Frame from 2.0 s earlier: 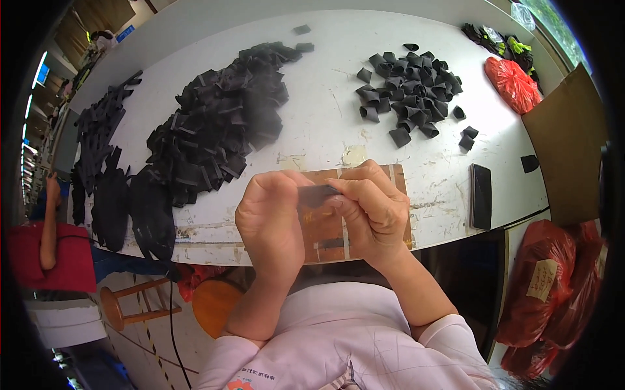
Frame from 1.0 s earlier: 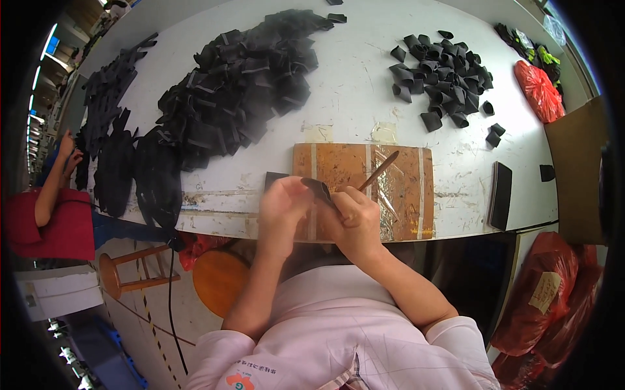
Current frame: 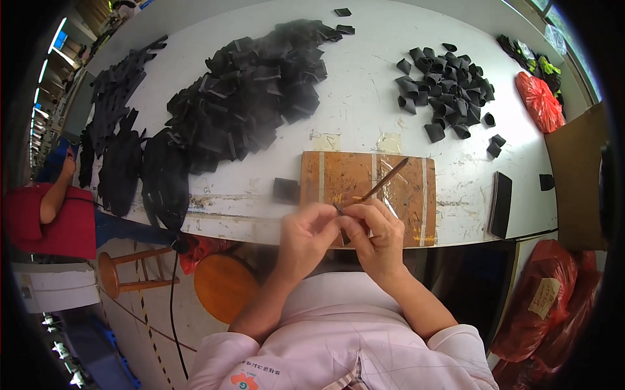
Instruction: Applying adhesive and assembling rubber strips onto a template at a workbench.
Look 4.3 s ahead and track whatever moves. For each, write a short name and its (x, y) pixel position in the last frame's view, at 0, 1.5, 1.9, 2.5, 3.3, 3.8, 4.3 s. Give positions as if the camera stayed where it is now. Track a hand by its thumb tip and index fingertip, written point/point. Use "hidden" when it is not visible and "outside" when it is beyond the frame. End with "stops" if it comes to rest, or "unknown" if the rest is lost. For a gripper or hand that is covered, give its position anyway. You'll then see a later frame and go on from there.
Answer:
black rubber loop: (340, 212) (399, 174) (374, 167) (394, 155) hidden hidden hidden
black rubber loop: (286, 190) (286, 190) hidden hidden (335, 214) (343, 205) (344, 213)
left hand: (337, 218)/(335, 217) (393, 175)/(402, 155) (344, 168)/(352, 156) (331, 156)/(328, 145) (335, 210)/(333, 207) (338, 223)/(334, 215) (337, 221)/(335, 219)
right hand: (340, 225)/(348, 213) (389, 189)/(403, 155) (376, 183)/(389, 167) (412, 156)/(411, 159) (328, 219)/(329, 215) (347, 205)/(340, 206) (354, 220)/(363, 218)

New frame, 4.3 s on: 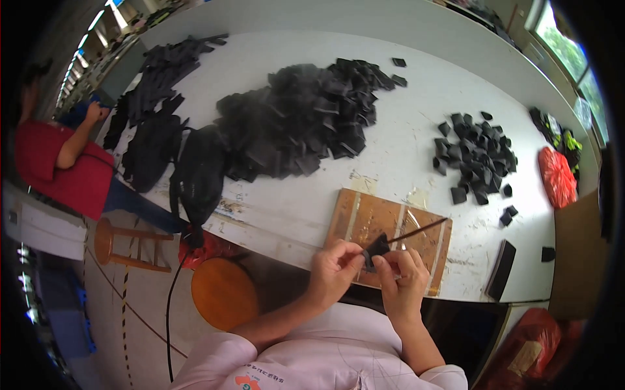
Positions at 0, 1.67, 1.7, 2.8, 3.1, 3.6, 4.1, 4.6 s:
black rubber loop: (376, 252) (431, 230) (429, 235) (419, 221) (415, 226) (431, 220) (440, 222) hidden
left hand: (362, 257)/(360, 255) (410, 215)/(418, 202) (408, 219)/(416, 207) (400, 206)/(400, 201) (390, 217)/(394, 212) (430, 225)/(431, 212) (430, 224)/(433, 213) (361, 165)/(349, 144)
right hand: (378, 260)/(385, 260) (447, 210)/(434, 225) (445, 213)/(431, 226) (414, 241)/(432, 216) (419, 234)/(427, 224) (433, 222)/(443, 233) (442, 224)/(452, 240) (432, 215)/(436, 207)

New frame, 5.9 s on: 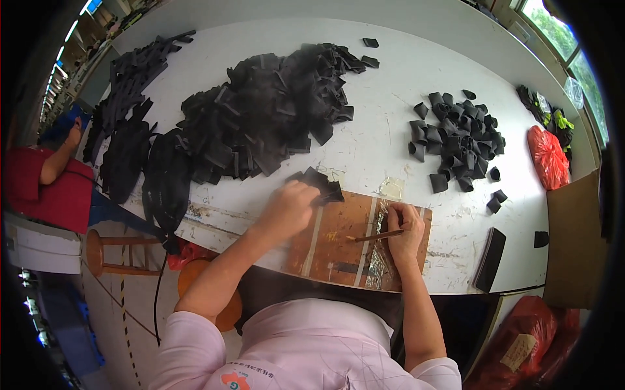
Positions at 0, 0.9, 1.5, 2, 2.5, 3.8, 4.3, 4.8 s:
bunch of black rubber loops: (318, 187) (311, 227) stops
black rubber loop: hidden hidden hidden (304, 199) (368, 269) (354, 258) (365, 259) (369, 226)
left hand: (306, 204)/(314, 194) (295, 169)/(291, 169) (288, 163)/(286, 160) (295, 192)/(296, 189) (347, 269)/(353, 263) (346, 260)/(347, 260) (354, 256)/(358, 251) (355, 209)/(367, 200)
right hand: (394, 210)/(395, 209) (399, 257)/(400, 256) (360, 266)/(360, 264) (350, 270)/(351, 264) (379, 254)/(373, 263) (355, 267)/(361, 261) (383, 260)/(376, 264) (392, 211)/(382, 236)

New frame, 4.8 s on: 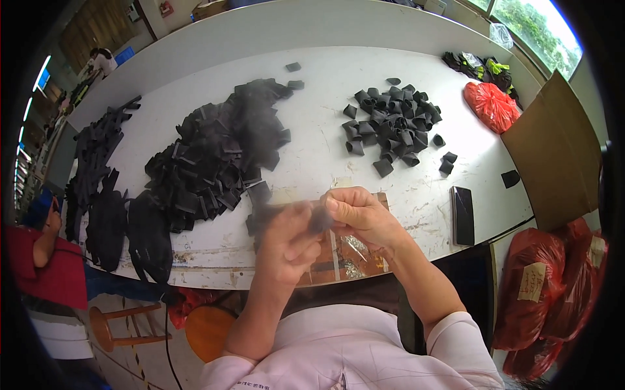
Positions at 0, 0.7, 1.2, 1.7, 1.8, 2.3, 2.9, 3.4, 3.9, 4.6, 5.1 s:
black rubber loop: (320, 217) (307, 208) (319, 218) (375, 190) (448, 104) (464, 127) stops
black rubber loop: (259, 193) (259, 193) (259, 193) (259, 191) (260, 191) (262, 201) (328, 263) (321, 255) (328, 252) (312, 211) (332, 214)
left hand: (300, 206)/(309, 196) (279, 207)/(288, 201) (316, 207)/(315, 198) (273, 192)/(270, 189) (256, 186)/(245, 183) (252, 202)/(250, 204) (315, 257)/(317, 255) (318, 252)/(315, 253) (314, 248)/(316, 241) (295, 203)/(306, 197) (322, 208)/(323, 193)
right hand: (325, 194)/(328, 218) (327, 221)/(330, 206) (330, 226)/(333, 206) (372, 179)/(365, 175) (420, 134)/(390, 141) (310, 256)/(309, 253) (330, 244)/(327, 247) (324, 253)/(326, 248) (337, 240)/(332, 247) (324, 188)/(327, 213) (332, 208)/(338, 203)

